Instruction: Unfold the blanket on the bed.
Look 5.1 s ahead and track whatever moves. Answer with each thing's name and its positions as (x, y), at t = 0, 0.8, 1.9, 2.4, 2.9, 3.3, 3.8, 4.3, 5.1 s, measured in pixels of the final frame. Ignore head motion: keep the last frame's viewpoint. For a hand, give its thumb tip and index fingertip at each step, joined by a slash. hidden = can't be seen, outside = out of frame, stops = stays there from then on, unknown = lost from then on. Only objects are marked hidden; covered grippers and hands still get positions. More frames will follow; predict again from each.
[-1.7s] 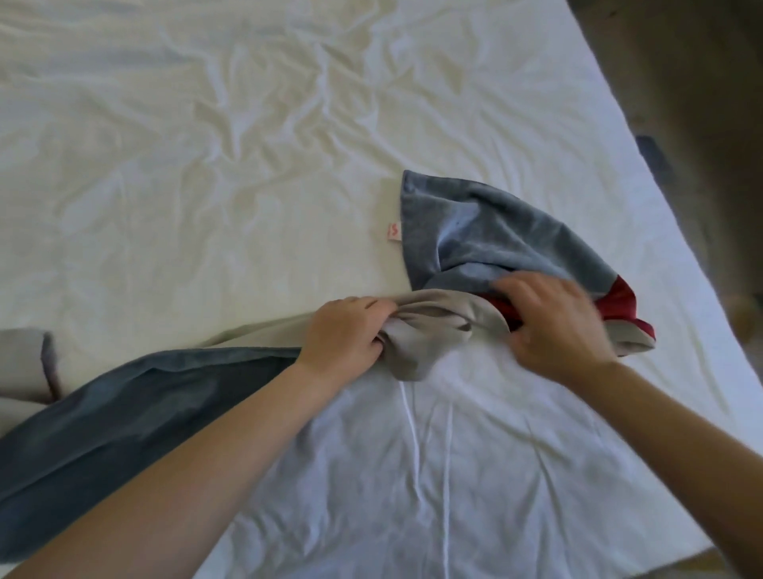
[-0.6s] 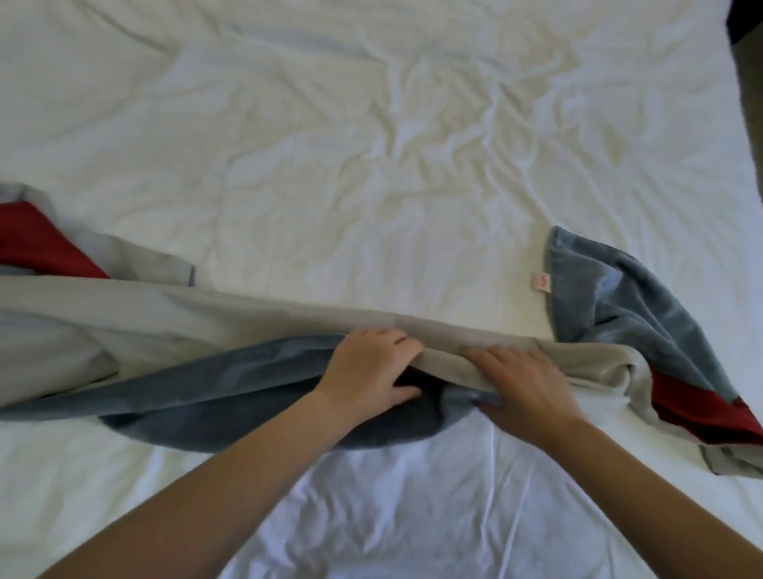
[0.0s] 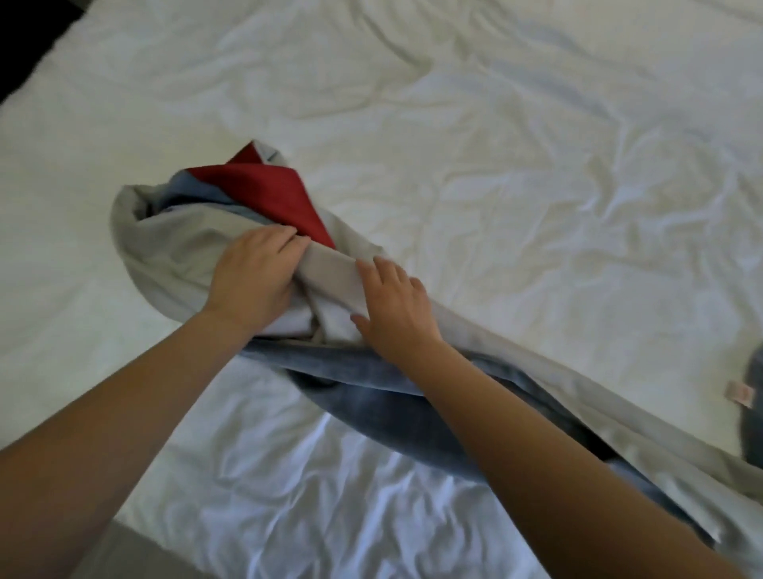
blue-grey blanket with red stripe: (352, 328) (355, 367) (284, 303) (262, 299) (287, 358) (276, 331) (223, 280) (128, 190) (35, 149)
left hand: (281, 278)/(296, 242) (320, 355)/(308, 356) (165, 168)/(169, 166) (138, 250)/(167, 224) (173, 399)/(191, 393) (219, 279)/(209, 237) (163, 210)/(181, 193) outside outside
right hand: (353, 312)/(362, 262) (403, 362)/(400, 351) (239, 166)/(225, 129) (213, 257)/(215, 233) (285, 361)/(301, 353) (243, 301)/(266, 286) (238, 228)/(237, 202) (190, 155)/(190, 133) outside

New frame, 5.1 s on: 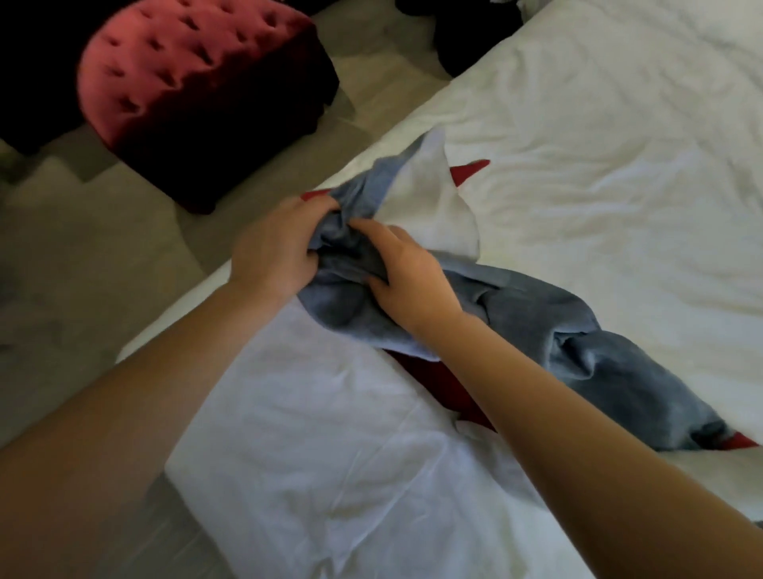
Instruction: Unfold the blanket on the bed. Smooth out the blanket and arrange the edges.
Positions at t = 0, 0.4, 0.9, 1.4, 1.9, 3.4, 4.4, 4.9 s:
blue-grey blanket with red stripe: (501, 316) (465, 363) (501, 346) (521, 300) (586, 377) outside outside outside
left hand: (312, 249)/(334, 209) (359, 306)/(351, 261) (408, 300)/(416, 297) (460, 322)/(501, 286) (416, 382)/(441, 387) outside outside outside
right hand: (364, 266)/(351, 220) (441, 317)/(443, 285) (571, 335)/(559, 317) (609, 324)/(607, 292) (566, 486)/(558, 492) outside outside outside

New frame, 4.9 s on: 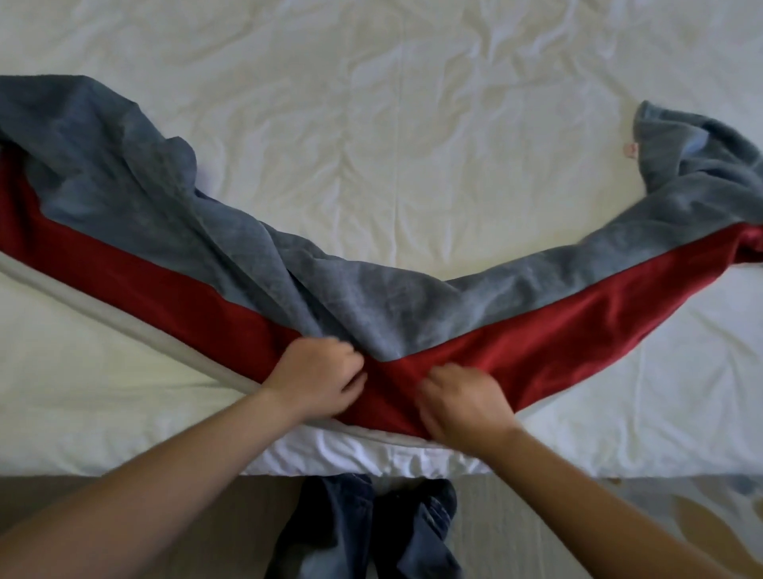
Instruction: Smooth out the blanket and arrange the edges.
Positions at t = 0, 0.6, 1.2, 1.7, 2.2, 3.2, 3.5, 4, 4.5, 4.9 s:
blue-grey blanket with red stripe: (376, 328) (340, 307) (348, 225) (433, 221) (493, 284) (585, 296) (612, 310) (598, 325) (581, 304) (614, 317)
left hand: (360, 379)/(343, 380) (340, 245)/(352, 243) (379, 178)/(389, 166) (477, 305)/(491, 295) (504, 401)/(523, 389) (696, 353)/(707, 351) (739, 391)/(747, 394) outside/(760, 414) (687, 287)/(690, 261) (674, 249)/(673, 248)
right hand: (424, 403)/(435, 404) (439, 260)/(429, 255) (458, 175)/(461, 162) (609, 309)/(600, 295) (661, 396)/(652, 383) (756, 315)/(753, 325) outside outside outside (724, 220)/(714, 216)

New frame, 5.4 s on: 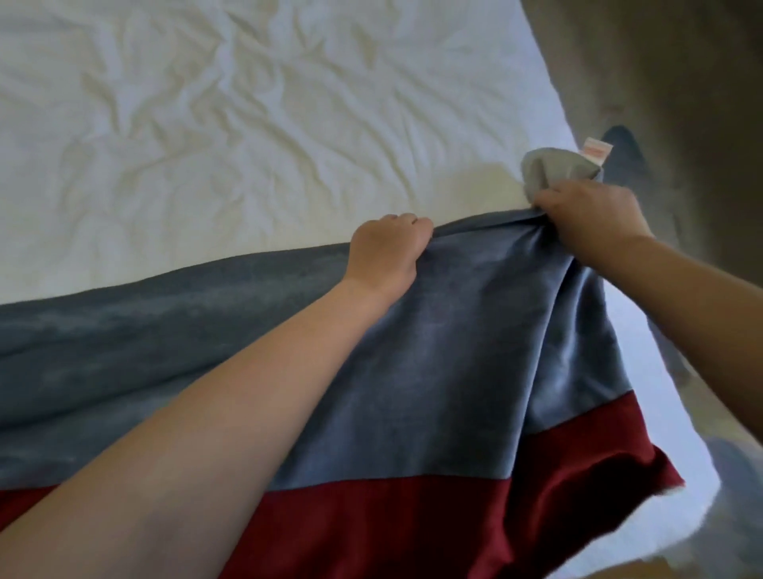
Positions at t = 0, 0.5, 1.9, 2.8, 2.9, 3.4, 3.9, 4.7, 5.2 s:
blue-grey blanket with red stripe: (346, 394) (371, 381) (447, 418) (456, 421) (451, 420) (456, 417) (452, 419) (406, 386) (431, 358)
left hand: (400, 240)/(417, 235) (482, 276)/(493, 261) (633, 459)/(639, 462) (622, 486)/(603, 476) (608, 478)/(601, 475) (688, 487)/(686, 494) (639, 398)/(615, 395) (486, 238)/(490, 228) (514, 216)/(499, 230)
right hand: (570, 212)/(547, 196) (584, 272)/(569, 240) (716, 432)/(685, 420) (685, 473)/(675, 460) (689, 468)/(689, 471) (750, 478)/(750, 475) (700, 405)/(667, 388) (583, 227)/(558, 209) (582, 214)/(572, 207)

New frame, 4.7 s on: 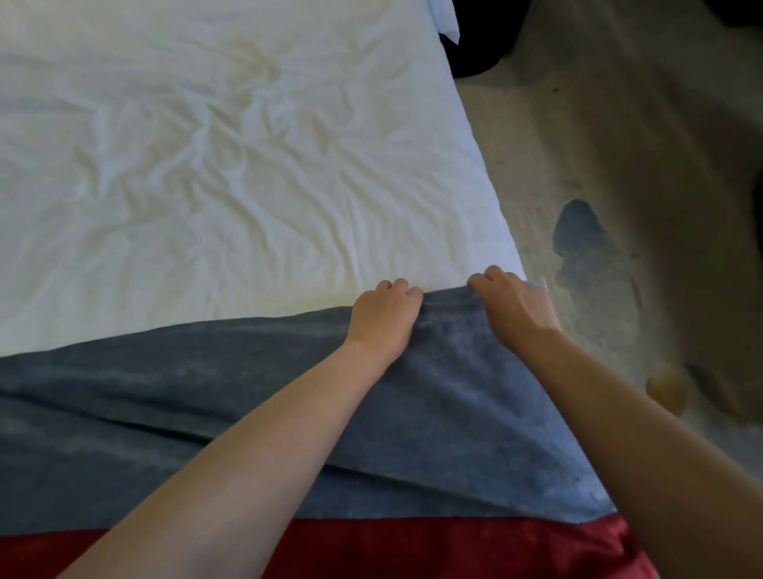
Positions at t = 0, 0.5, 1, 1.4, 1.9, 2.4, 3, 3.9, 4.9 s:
blue-grey blanket with red stripe: (322, 448) (352, 420) (361, 409) (369, 370) (368, 360) (348, 375) (180, 454) (186, 476) (77, 542)
left hand: (407, 308)/(411, 299) (436, 289)/(425, 300) (425, 289)/(425, 288) (411, 225)/(415, 226) (417, 220)/(414, 226) (399, 218)/(385, 211) (308, 384)/(298, 371) outside outside
right hand: (497, 302)/(476, 284) (503, 288)/(494, 281) (497, 289)/(496, 289) (501, 217)/(495, 216) (515, 224)/(501, 219) (431, 225)/(433, 206) (360, 371)/(378, 351) outside outside

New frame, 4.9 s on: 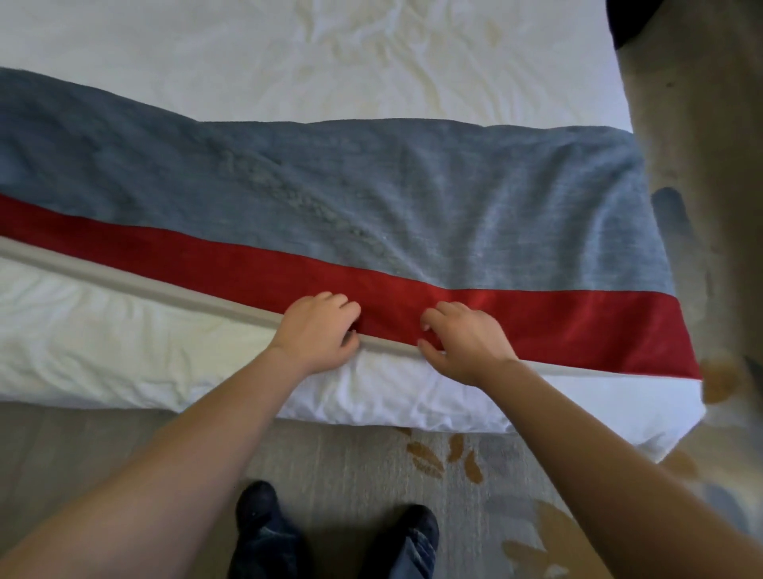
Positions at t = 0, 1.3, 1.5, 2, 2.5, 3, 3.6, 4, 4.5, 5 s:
blue-grey blanket with red stripe: (322, 227) (103, 211) (93, 216) (69, 210) (65, 209) (4, 183) outside outside outside outside
left hand: (355, 330)/(352, 322) (42, 299)/(50, 293) (7, 309)/(19, 307) outside outside outside outside outside outside outside
right hand: (419, 339)/(426, 328) (99, 309)/(121, 297) (105, 318)/(116, 313) (40, 309)/(65, 304) outside/(2, 318) outside outside outside outside outside

